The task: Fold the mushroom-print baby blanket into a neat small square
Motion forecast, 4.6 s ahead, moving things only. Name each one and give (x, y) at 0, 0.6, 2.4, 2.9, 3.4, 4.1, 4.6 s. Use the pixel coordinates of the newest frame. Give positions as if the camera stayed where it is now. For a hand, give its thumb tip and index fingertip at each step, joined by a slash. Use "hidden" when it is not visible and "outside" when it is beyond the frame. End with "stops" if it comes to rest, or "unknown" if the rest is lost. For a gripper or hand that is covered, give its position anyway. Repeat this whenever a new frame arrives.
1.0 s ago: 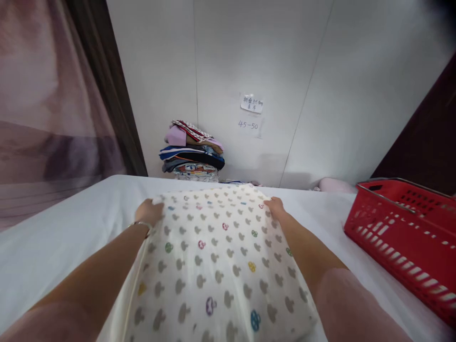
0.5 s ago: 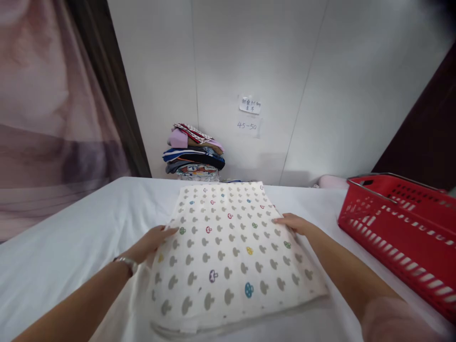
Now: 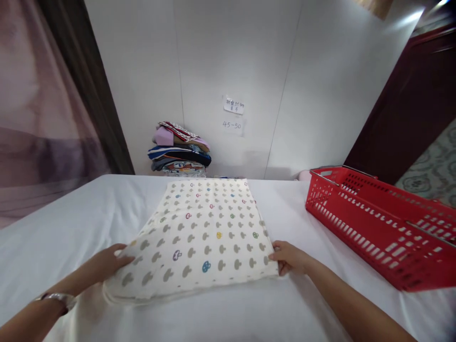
right hand: (269, 258)/(268, 253) (264, 233)/(263, 234) (267, 238)/(264, 235) (261, 234)/(263, 236) (263, 237)/(263, 238) (262, 236)/(264, 236) (267, 255)/(265, 241)

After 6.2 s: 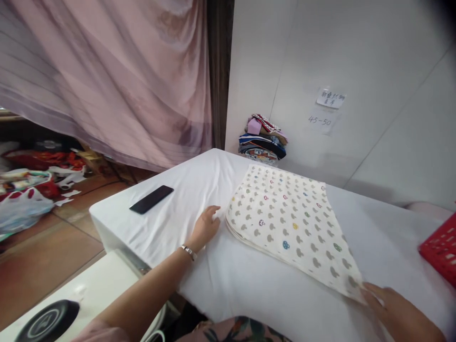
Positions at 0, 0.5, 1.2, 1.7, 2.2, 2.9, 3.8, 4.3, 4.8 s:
left hand: (218, 221)/(223, 210) (231, 219)/(228, 214) (229, 222)/(228, 214) (228, 222)/(228, 213) (227, 224)/(230, 214) (229, 221)/(228, 217) (227, 223)/(225, 226) (227, 220)/(224, 224) (230, 218)/(228, 224)
right hand: (358, 288)/(355, 283) (244, 231)/(242, 235) (234, 225)/(233, 225) (233, 228)/(232, 231) (233, 227)/(233, 228) (238, 225)/(235, 222) (238, 226)/(236, 215) (237, 227)/(233, 223) (234, 227)/(230, 224)

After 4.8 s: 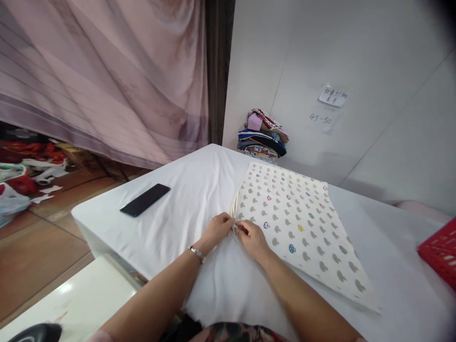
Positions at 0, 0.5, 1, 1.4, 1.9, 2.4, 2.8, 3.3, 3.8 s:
right hand: (238, 230)/(233, 226) (238, 231)/(231, 229) (282, 253)/(273, 254) (257, 248)/(250, 253) (229, 228)/(230, 221) (238, 224)/(237, 214) (237, 225)/(237, 214) (235, 224)/(236, 221) (233, 227)/(232, 226)

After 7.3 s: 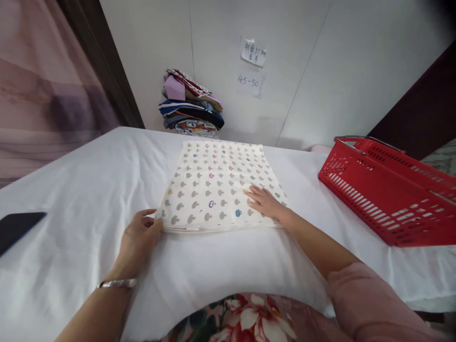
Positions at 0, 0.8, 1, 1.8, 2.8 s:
right hand: (249, 204)/(244, 193) (282, 208)/(278, 207) (281, 204)/(279, 207) (271, 215)/(266, 204) (237, 235)/(227, 225)

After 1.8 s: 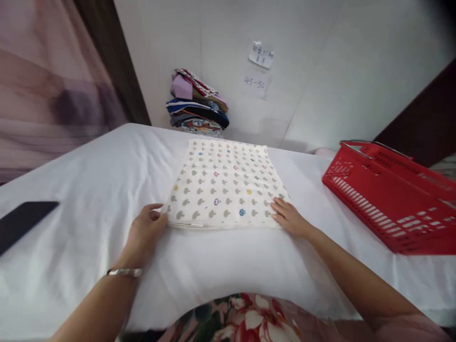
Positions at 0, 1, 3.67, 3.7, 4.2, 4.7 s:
mushroom-print baby blanket: (225, 181) (226, 181) (229, 193) (229, 192) (227, 186) (228, 180)
left hand: (168, 215)/(164, 207) (161, 214)/(159, 208) (144, 185)/(149, 186) (148, 177)/(151, 180) (182, 159)/(181, 162) (187, 149)/(185, 152)
right hand: (273, 215)/(268, 205) (240, 233)/(230, 223) (307, 189)/(303, 189) (304, 183)/(301, 184) (275, 167)/(275, 169) (271, 161)/(270, 163)

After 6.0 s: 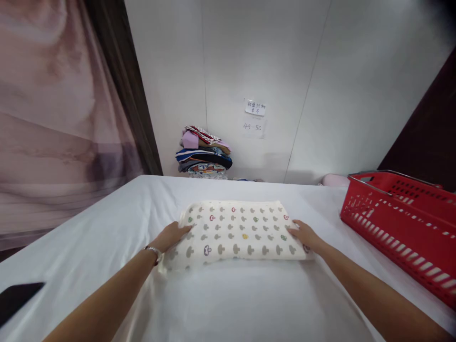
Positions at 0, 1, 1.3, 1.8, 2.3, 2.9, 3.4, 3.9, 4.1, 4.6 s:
mushroom-print baby blanket: (237, 230) (272, 265) (271, 266) (267, 266) (239, 239) (233, 240) (233, 245) (233, 245) (230, 249) (230, 244)
left hand: (192, 225)/(183, 229) (207, 253)/(202, 262) (199, 257)/(198, 268) (204, 259)/(202, 256) (173, 243)/(173, 239) (188, 302)/(193, 302) (221, 333)/(213, 334) (223, 336)/(216, 339) (219, 331)/(214, 335) (220, 341)/(217, 341)
right hand: (291, 227)/(293, 219) (245, 322)/(235, 294) (250, 330)/(237, 303) outside/(259, 311) (276, 249)/(262, 238) (250, 281)/(236, 267) (249, 288)/(234, 273) (251, 290)/(234, 274) (240, 281)/(225, 270) (189, 248)/(168, 248)

